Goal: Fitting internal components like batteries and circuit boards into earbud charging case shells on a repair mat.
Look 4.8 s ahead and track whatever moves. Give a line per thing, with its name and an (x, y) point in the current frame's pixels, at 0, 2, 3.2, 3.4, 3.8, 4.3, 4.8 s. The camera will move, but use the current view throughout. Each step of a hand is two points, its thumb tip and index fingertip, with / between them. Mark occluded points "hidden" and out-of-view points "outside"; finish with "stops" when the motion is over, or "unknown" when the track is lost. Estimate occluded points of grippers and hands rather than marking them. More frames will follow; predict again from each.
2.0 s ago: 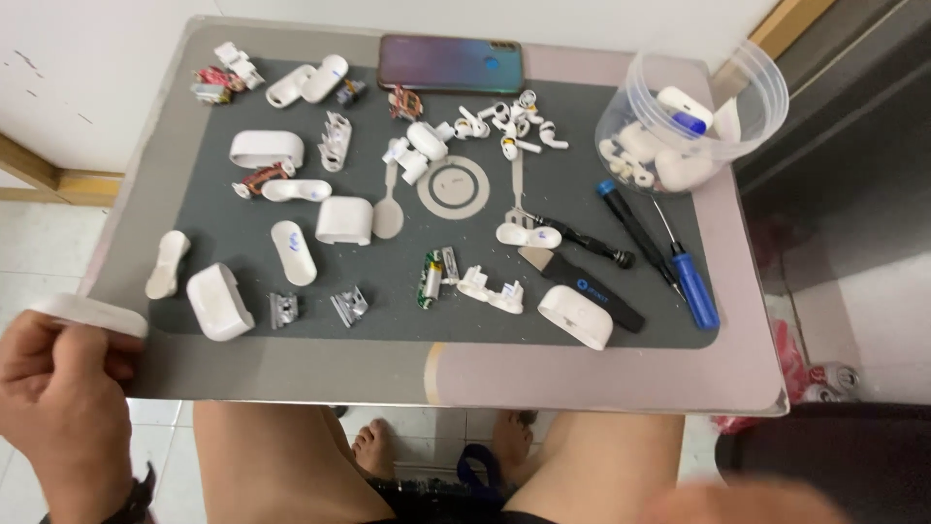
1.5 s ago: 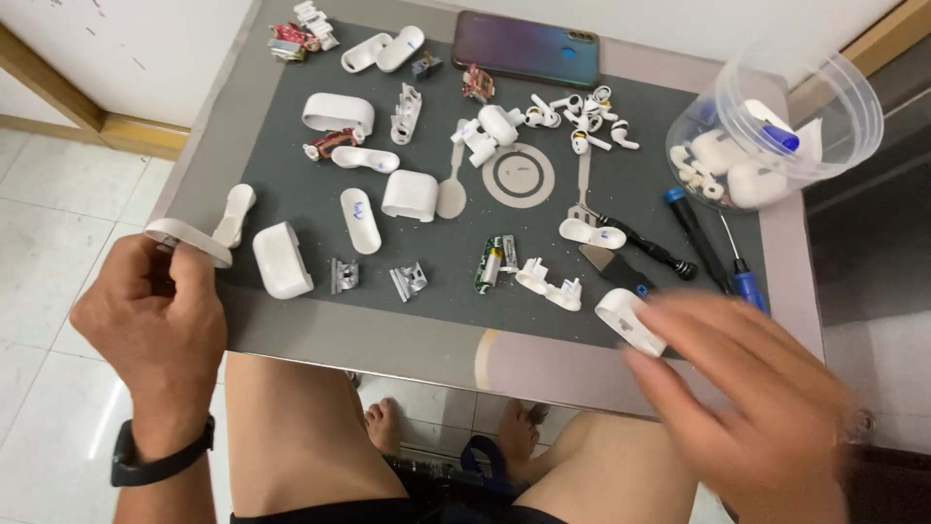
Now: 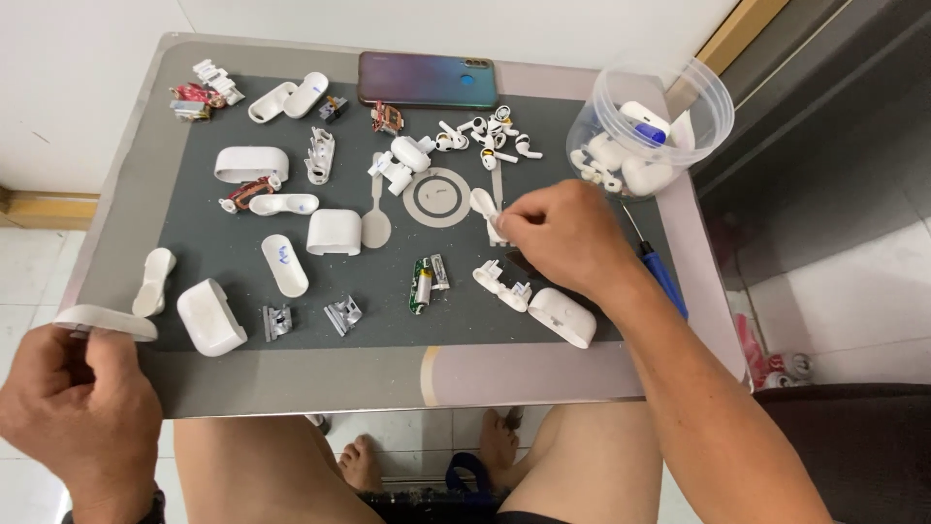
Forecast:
white case lid with metal hinge: (108, 322) (71, 305) (177, 218) stops
white case shell marked 2: (561, 316) (596, 269) (585, 265) stops
small silver metal hinge: (343, 314) (343, 314) (343, 314) (343, 314) (343, 314) (408, 335) (406, 336)
left hand: (98, 340)/(104, 358) (86, 309)/(84, 335) (151, 196)/(162, 197) (126, 186)/(147, 192) (344, 327)/(324, 304) (379, 328)/(407, 345) (380, 335)/(413, 353)
right hand: (516, 226)/(545, 243) (606, 309)/(605, 290) (443, 409)/(416, 377) (411, 404)/(387, 393) (431, 347)/(415, 335) (427, 350)/(419, 309) (429, 339)/(417, 322)

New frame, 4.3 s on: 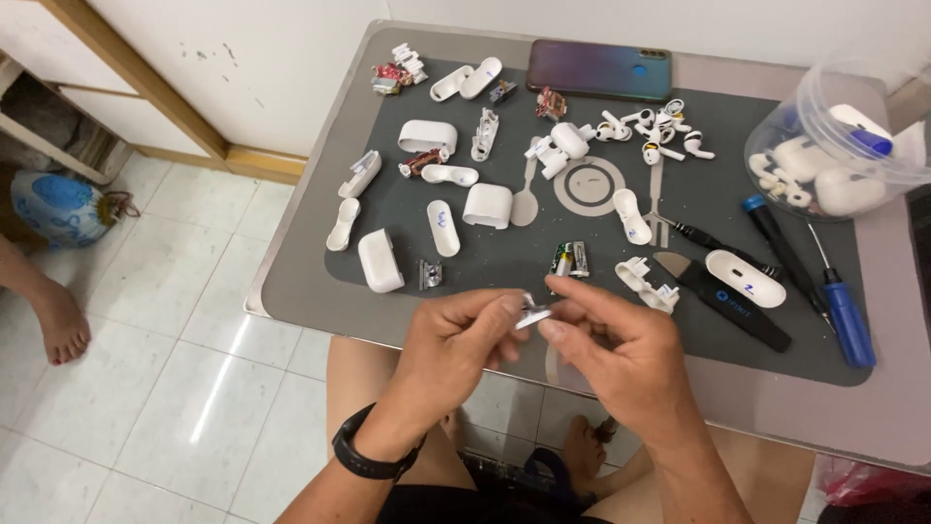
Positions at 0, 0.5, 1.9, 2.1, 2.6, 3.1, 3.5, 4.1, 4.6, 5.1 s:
small silver metal hinge: (531, 311) (530, 313) (529, 312) (528, 312) (527, 317) (532, 320) (535, 331) (537, 334) (544, 320) (542, 313)
left hand: (508, 299)/(530, 321) (509, 304)/(534, 329) (524, 330)/(545, 303) (523, 327)/(546, 320) (526, 331)/(552, 323) (528, 336)/(550, 308) (535, 343)/(542, 311) (542, 335)/(542, 308) (549, 338)/(551, 313) (536, 330)/(544, 315)
right hand: (547, 330)/(545, 289) (551, 320)/(541, 302) (548, 321)/(538, 303) (541, 329)/(538, 318) (539, 339)/(539, 329) (545, 340)/(546, 327) (550, 343)/(554, 327) (552, 342)/(555, 327) (564, 327)/(555, 302) (562, 326)/(554, 304)

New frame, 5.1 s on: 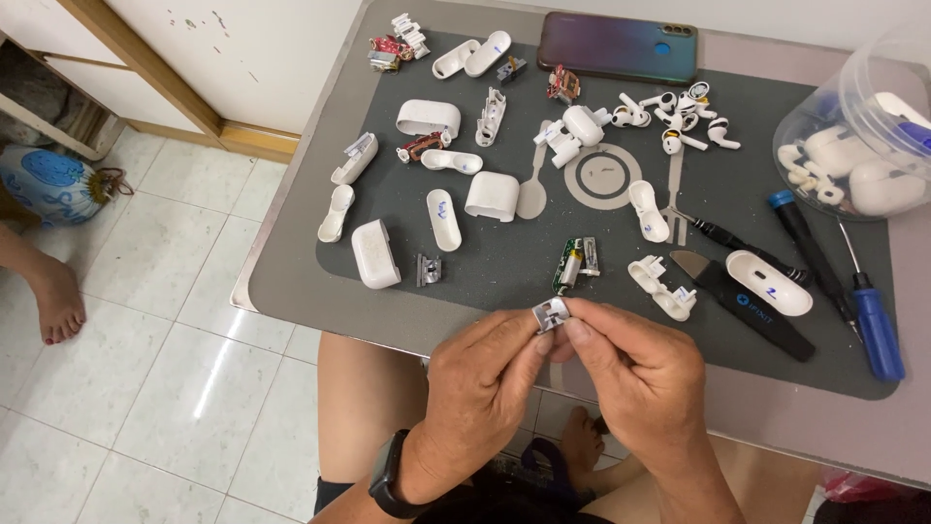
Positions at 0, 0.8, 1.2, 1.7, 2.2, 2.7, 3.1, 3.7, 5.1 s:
left hand: (543, 334)/(552, 318) (551, 334)/(568, 323) (538, 338)/(552, 297) (534, 341)/(567, 316) (542, 341)/(570, 321) (547, 346)/(552, 358) (551, 350)/(567, 334) (549, 345)/(560, 357) (535, 333)/(549, 301)
right hand: (571, 330)/(563, 305) (561, 344)/(559, 320) (558, 348)/(562, 330) (569, 338)/(568, 324) (566, 339)/(561, 322) (577, 329)/(564, 307) (577, 329)/(564, 305) (576, 330)/(559, 308) (565, 330)/(552, 314)

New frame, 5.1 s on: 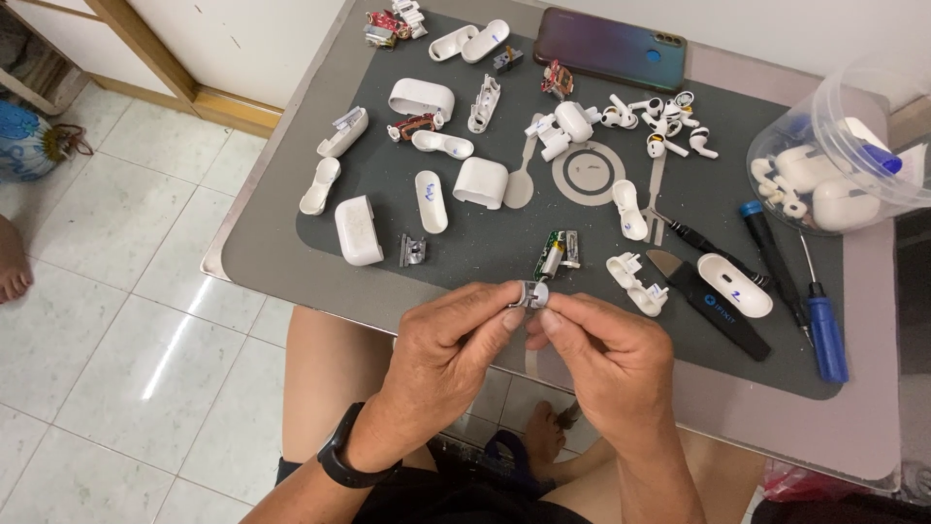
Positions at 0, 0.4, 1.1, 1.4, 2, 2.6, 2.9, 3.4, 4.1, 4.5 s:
small silver metal hinge: (532, 295) (529, 296) (527, 299) (524, 298) (532, 302) (537, 304) (537, 308) (536, 308) (533, 308) (535, 319)
left hand: (516, 316)/(532, 286) (511, 309)/(531, 292) (506, 302)/(537, 292) (500, 311)/(538, 298) (516, 328)/(532, 296) (518, 332)/(535, 296) (519, 334)/(534, 300) (519, 333)/(530, 300) (527, 327)/(535, 320) (529, 332)/(524, 326)
right hand: (544, 317)/(533, 300) (547, 315)/(532, 307) (545, 316)/(525, 312) (547, 315)/(528, 315) (548, 316)/(531, 307) (547, 324)/(540, 301) (549, 328)/(545, 304) (549, 325)/(542, 301) (548, 325)/(537, 320) (546, 333)/(537, 306)

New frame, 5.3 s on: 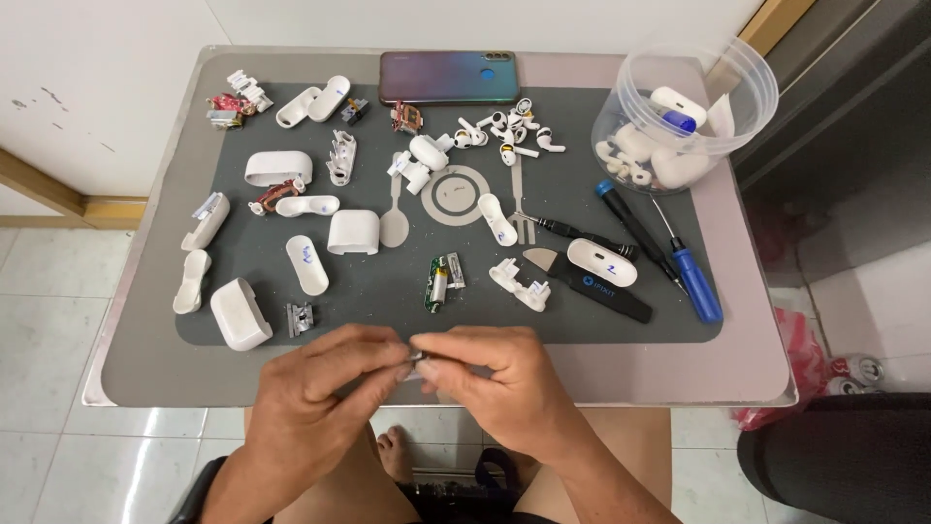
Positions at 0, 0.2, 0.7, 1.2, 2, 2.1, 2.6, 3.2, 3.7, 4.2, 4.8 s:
small silver metal hinge: (416, 357) (398, 324) hidden hidden hidden hidden hidden (416, 317) stops
white oval lid marked 3: (307, 265) (307, 265) (307, 265) (307, 265) (307, 265) (307, 265) (307, 265) (307, 265) (307, 265) (300, 275) (375, 88)
left hand: (403, 369)/(407, 355) (384, 327)/(387, 325) (404, 324)/(418, 308) (398, 332)/(408, 327) (408, 331)/(415, 307) (410, 331)/(416, 311) (407, 319)/(409, 318) (203, 291)/(189, 275) (170, 287)/(179, 278) (172, 282)/(176, 274) (206, 233)/(189, 238)
right hand: (424, 366)/(412, 348) (478, 381)/(464, 367) (603, 371)/(574, 355) (404, 267)/(399, 257) (315, 194)/(320, 185) (300, 214)/(302, 202) (315, 225)/(302, 207) (306, 251)/(323, 260) (328, 236)/(335, 244) (332, 263)/(340, 281) (376, 87)/(373, 48)

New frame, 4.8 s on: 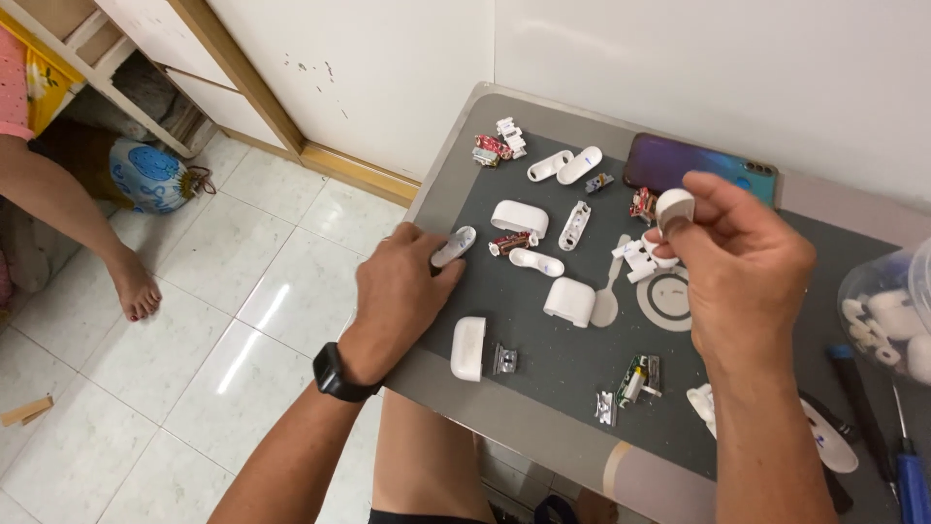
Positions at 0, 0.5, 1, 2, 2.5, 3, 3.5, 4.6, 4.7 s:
white case lid with metal hinge: (454, 246) (466, 244) (449, 246) (428, 268) (435, 268) (439, 271) (441, 285) stops
white oval lid marked 3: (673, 214) (615, 225) (589, 243) (588, 241) (586, 240) (589, 238) (624, 320) (680, 439) (703, 459)
left hand: (454, 260)/(437, 256) (454, 252)/(458, 251) (439, 234)/(456, 240) (415, 287)/(420, 272) (423, 290)/(433, 274) (431, 285)/(430, 265) (496, 345)/(497, 320) (680, 445)/(737, 417) (627, 416)/(658, 378)
right hand: (673, 211)/(685, 178) (614, 238)/(604, 224) (593, 257)/(581, 225) (607, 238)/(595, 224) (610, 235)/(585, 223) (620, 231)/(588, 217) (655, 321)/(633, 300) (686, 473)/(705, 397) (717, 481)/(721, 410)

